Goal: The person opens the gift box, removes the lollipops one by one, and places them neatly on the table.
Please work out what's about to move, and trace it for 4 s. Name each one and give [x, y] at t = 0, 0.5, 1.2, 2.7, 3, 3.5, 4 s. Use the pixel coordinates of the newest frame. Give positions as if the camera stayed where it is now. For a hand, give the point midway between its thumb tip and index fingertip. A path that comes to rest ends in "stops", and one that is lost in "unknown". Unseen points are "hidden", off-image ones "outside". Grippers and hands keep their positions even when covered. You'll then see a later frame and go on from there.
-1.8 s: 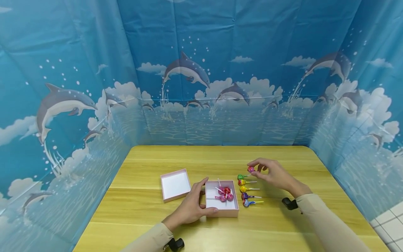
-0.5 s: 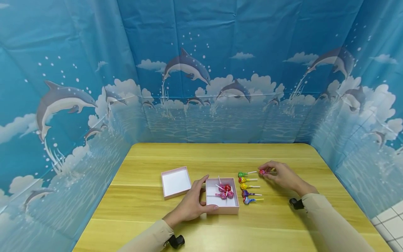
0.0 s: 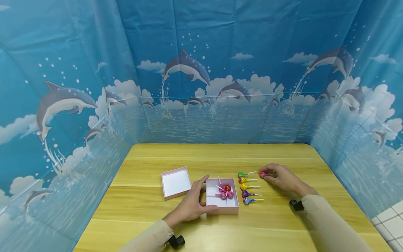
right hand: [267, 175] [268, 175] [267, 175] [230, 191] [226, 195] [226, 197] [227, 201]

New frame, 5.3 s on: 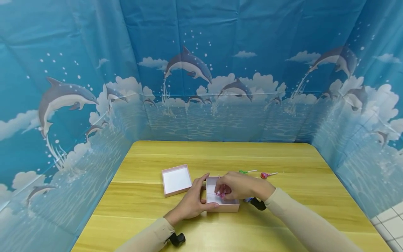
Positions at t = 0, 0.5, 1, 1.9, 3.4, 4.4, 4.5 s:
pink lollipop: [223, 193] [224, 191] [225, 186] [241, 179] [265, 176] [267, 182] [267, 182]
right hand: [226, 196] [225, 187] [231, 187] [247, 181] [268, 177] [270, 183] [271, 183]

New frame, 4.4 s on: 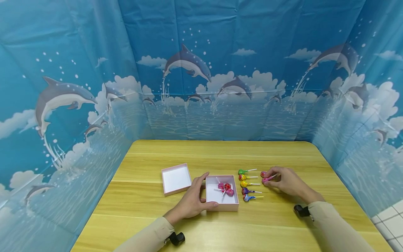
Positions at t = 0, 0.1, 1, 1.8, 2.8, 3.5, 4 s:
right hand: [270, 182] [271, 182] [272, 180] [258, 177] [228, 182] [226, 187] [227, 183]

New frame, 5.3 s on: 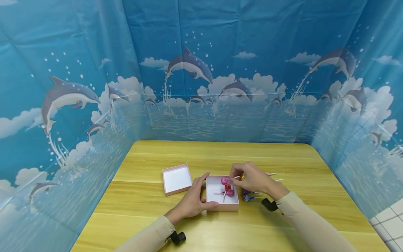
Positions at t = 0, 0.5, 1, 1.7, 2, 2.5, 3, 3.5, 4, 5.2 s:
pink lollipop: [225, 181] [229, 181] [234, 180] [246, 180] [253, 181] [264, 186] [270, 191] [271, 190] [270, 188] [267, 187]
right hand: [236, 181] [242, 181] [248, 182] [259, 180] [265, 181] [276, 187] [282, 191] [281, 191] [280, 189] [282, 185]

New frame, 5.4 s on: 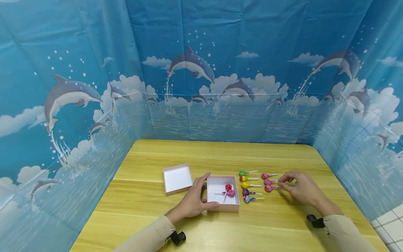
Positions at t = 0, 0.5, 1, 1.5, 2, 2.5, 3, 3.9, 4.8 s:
red lollipop: [229, 187] [229, 187] [229, 187] [229, 187] [227, 189] [224, 186] [221, 190] [223, 189] [233, 186]
right hand: [284, 185] [273, 182] [251, 183] [232, 191] [232, 195] [229, 190] [229, 187] [233, 184] [243, 183]

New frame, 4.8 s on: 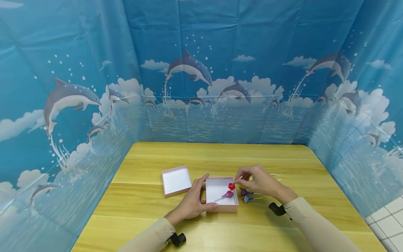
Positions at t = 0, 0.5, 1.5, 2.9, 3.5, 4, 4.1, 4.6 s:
red lollipop: [232, 186] [238, 183] [258, 187] [267, 194] stops
right hand: [241, 183] [249, 181] [273, 185] [283, 195] [283, 194] [281, 191] [279, 190] [265, 186]

